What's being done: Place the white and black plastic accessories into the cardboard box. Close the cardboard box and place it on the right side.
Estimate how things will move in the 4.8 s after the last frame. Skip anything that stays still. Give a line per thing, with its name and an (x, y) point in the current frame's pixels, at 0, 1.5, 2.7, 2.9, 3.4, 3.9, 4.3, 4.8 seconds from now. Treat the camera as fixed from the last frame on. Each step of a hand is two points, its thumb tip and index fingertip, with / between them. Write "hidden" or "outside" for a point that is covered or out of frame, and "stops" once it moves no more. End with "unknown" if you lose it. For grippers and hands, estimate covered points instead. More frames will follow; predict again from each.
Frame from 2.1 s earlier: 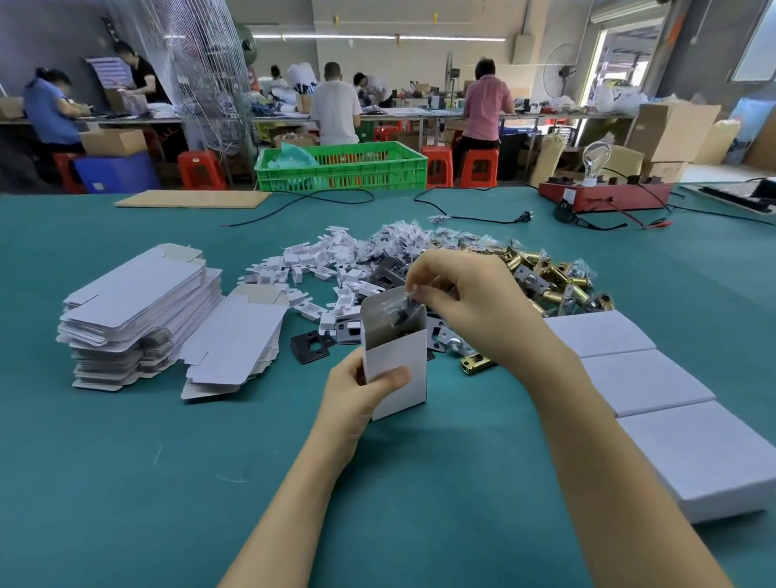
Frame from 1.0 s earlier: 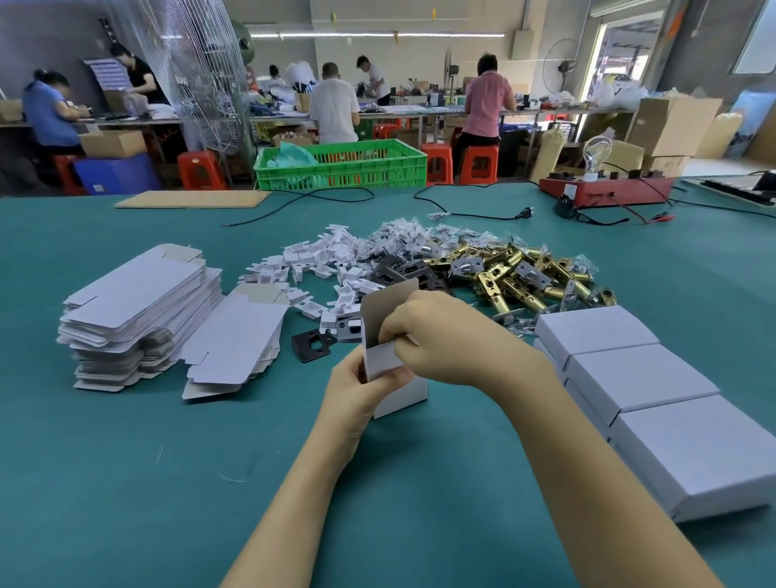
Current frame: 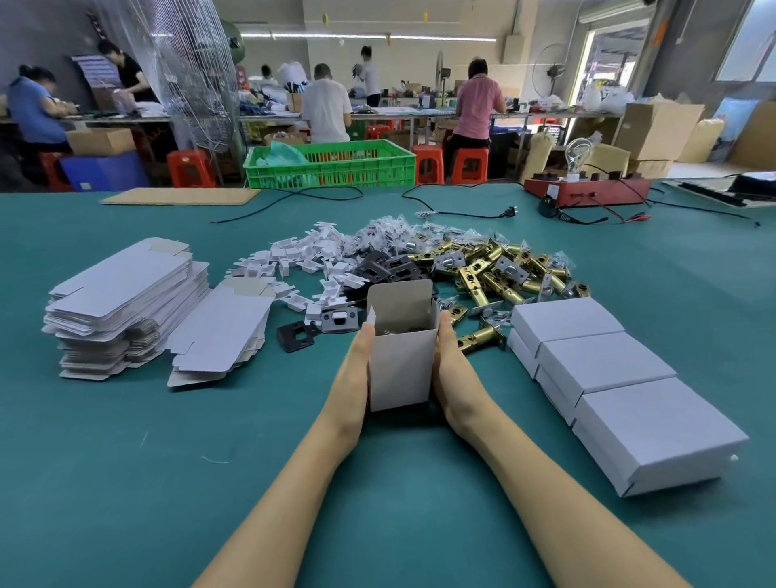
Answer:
left hand: (378, 319)/(393, 319) (376, 325)/(385, 322) (378, 332)/(384, 314) (376, 328)/(387, 309) (380, 331)/(389, 316) (381, 331)/(388, 323) (381, 331)/(387, 330) (387, 344)/(371, 302)
right hand: (434, 307)/(390, 311) (435, 318)/(411, 319) (414, 326)/(414, 304) (416, 324)/(412, 310) (420, 324)/(414, 310) (422, 324)/(414, 315) (422, 324)/(414, 325) (405, 324)/(418, 302)

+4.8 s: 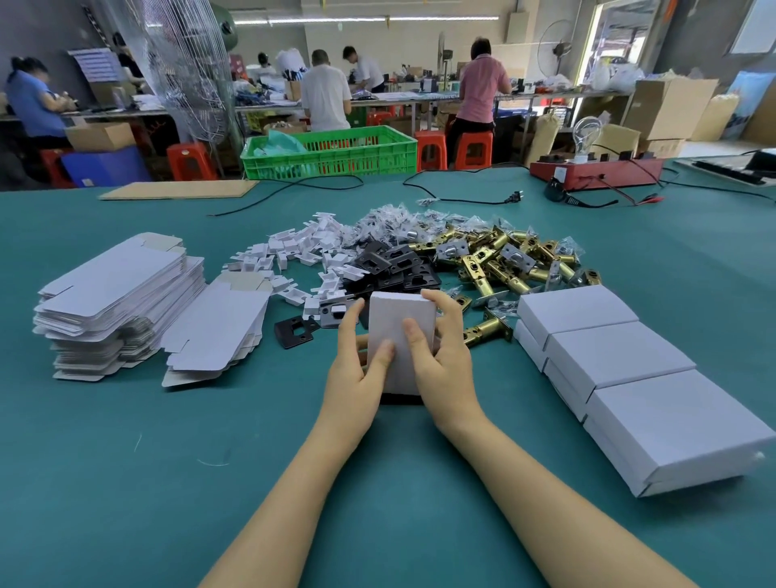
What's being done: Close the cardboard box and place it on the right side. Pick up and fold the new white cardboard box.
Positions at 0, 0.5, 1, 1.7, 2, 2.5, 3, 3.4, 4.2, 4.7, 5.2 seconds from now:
white cardboard box: (401, 342) (402, 353) (400, 356) (569, 281) (572, 298) (568, 296) (567, 296) (586, 297) stops
white folding cardboard box: (218, 321) (218, 321) (218, 321) (218, 321) (218, 321) (218, 321) (218, 321) (218, 321) (217, 318) (382, 306) (421, 295)
left hand: (387, 339)/(369, 296) (367, 339)/(378, 337) (373, 339)/(378, 341) (355, 319)/(378, 347) (360, 321)/(383, 351) (364, 322)/(385, 352) (366, 325)/(385, 354) (297, 320)/(305, 316) (210, 365)/(216, 354) (360, 341)/(370, 323) (405, 356)/(378, 314)
right hand: (405, 318)/(418, 295) (405, 325)/(430, 324) (368, 396)/(404, 312) (531, 292)/(582, 259) (541, 307)/(583, 285) (536, 298)/(583, 280) (531, 282)/(588, 271) (409, 312)/(418, 326) (405, 357)/(409, 374) (419, 318)/(405, 352) (430, 320)/(418, 322)

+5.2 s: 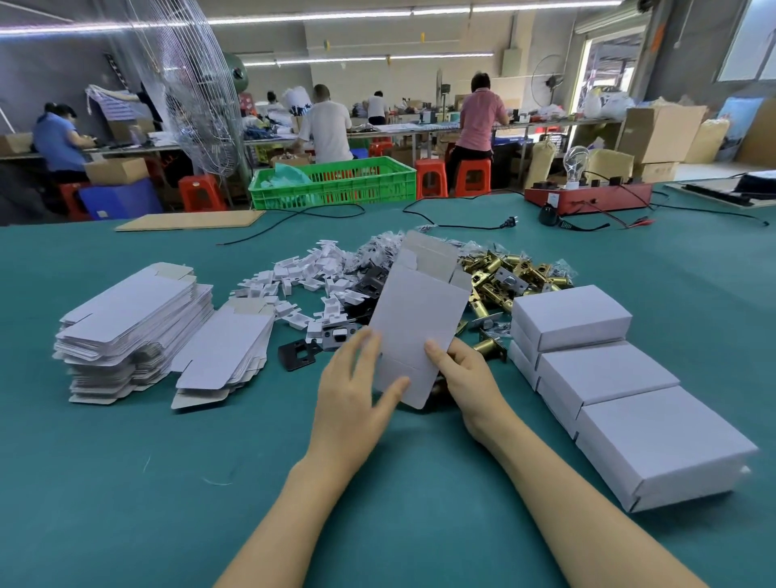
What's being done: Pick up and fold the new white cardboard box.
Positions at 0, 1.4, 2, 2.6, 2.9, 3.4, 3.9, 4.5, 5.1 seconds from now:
white folding cardboard box: (416, 318) (396, 344) (394, 348) (389, 346) (394, 346) (394, 345) (391, 350) (394, 355) (400, 356)
left hand: (402, 375)/(376, 335) (348, 363)/(368, 336) (392, 383)/(365, 315) (380, 381)/(363, 317) (391, 367)/(372, 325) (392, 371)/(381, 341) (398, 347)/(391, 331) (385, 336)/(396, 334) (391, 346)/(362, 299)
right hand: (425, 341)/(414, 343) (404, 349)/(417, 335) (408, 340)/(411, 350) (404, 356)/(409, 354) (408, 360)/(411, 355) (395, 362)/(400, 340) (410, 339)/(407, 316) (414, 339)/(412, 334) (423, 340)/(436, 298)

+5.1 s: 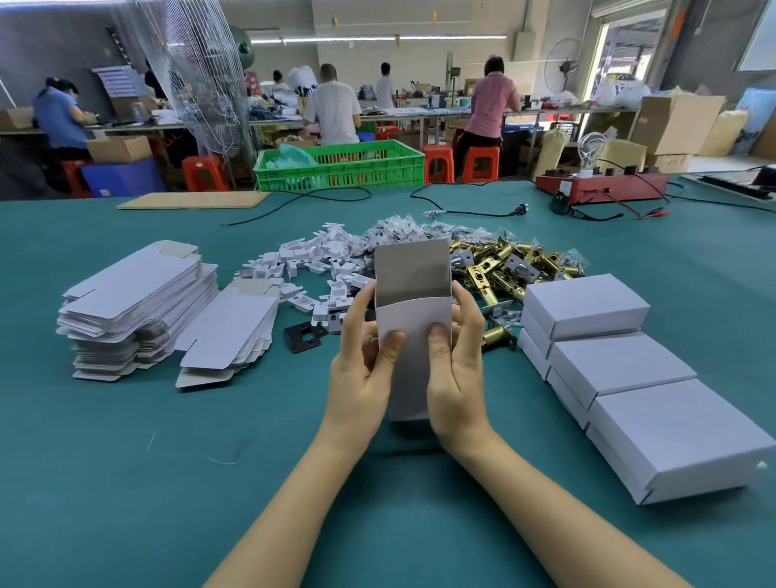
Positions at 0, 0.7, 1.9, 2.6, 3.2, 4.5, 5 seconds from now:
white folding cardboard box: (413, 339) (414, 342) (418, 356) (426, 353) stops
left hand: (403, 330)/(375, 280) (387, 321)/(398, 296) (392, 305)/(401, 308) (399, 286)/(418, 266) (418, 278)/(420, 288) (418, 278)/(434, 272) (421, 284)/(435, 284)
right hand: (435, 324)/(451, 282) (435, 324)/(443, 286) (450, 292)/(436, 291) (448, 278)/(438, 275) (455, 276)/(441, 292) (462, 279)/(453, 280) (463, 281)/(455, 287)

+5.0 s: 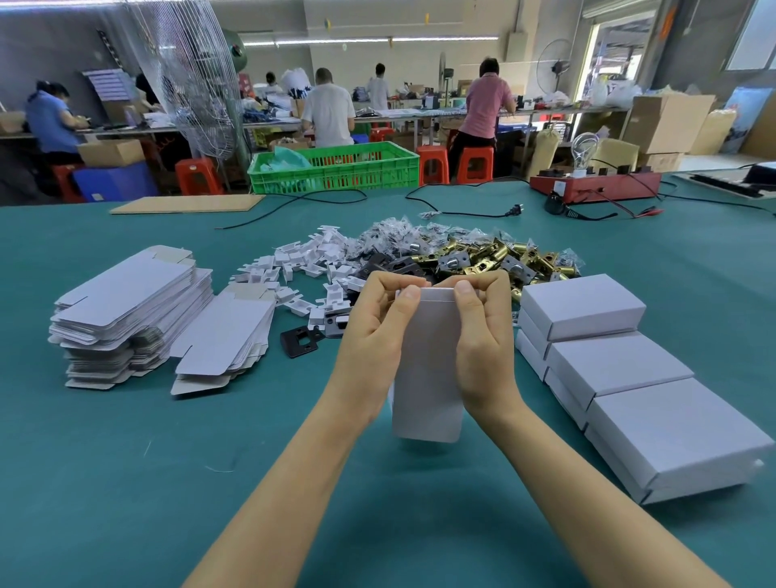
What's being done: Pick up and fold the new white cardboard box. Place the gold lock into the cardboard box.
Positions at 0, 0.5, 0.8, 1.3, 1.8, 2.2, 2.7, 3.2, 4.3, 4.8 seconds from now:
white folding cardboard box: (428, 358) (429, 359) (431, 359) (408, 308) (401, 332) (391, 344) (362, 332) (364, 333) (394, 340) (394, 342)
gold lock latch: (501, 340) (501, 340) (501, 340) (501, 340) (501, 340) (501, 340) (467, 346) (464, 350) (474, 245) (411, 284)
left hand: (419, 287)/(432, 287) (415, 300)/(431, 299) (431, 301)/(446, 295) (397, 323)/(399, 291) (409, 341)/(370, 304) (405, 363)/(395, 333) (380, 342)/(365, 326) (382, 344)/(368, 326) (409, 360)/(396, 336) (408, 358)/(393, 338)
right hand: (461, 283)/(452, 290) (458, 298)/(448, 293) (465, 294)/(457, 289) (453, 266)/(435, 297) (418, 344)/(417, 322) (407, 364)/(405, 333) (487, 340)/(472, 317) (482, 359)/(461, 322) (495, 217)/(492, 230) (418, 244)/(428, 238)

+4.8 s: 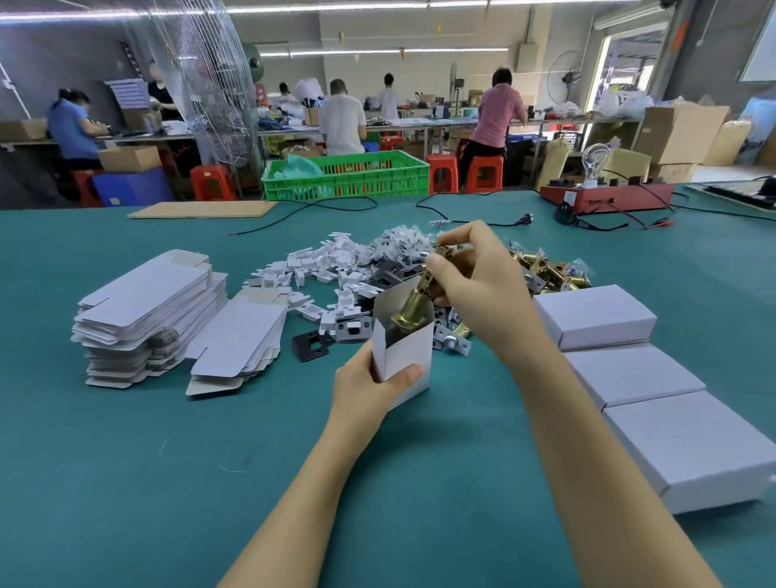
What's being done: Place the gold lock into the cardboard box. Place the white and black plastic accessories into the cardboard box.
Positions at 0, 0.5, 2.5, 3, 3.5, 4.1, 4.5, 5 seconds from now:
white folding cardboard box: (404, 348) (405, 351) hidden hidden (402, 366) (413, 345) (411, 349) (408, 341)
gold lock latch: (424, 291) (414, 310) hidden hidden hidden hidden hidden hidden
white plastic accessory: hidden hidden hidden hidden (317, 322) (433, 300) (402, 325) hidden
right hand: (430, 252)/(439, 246) (404, 277)/(419, 264) (324, 329)/(326, 298) unknown

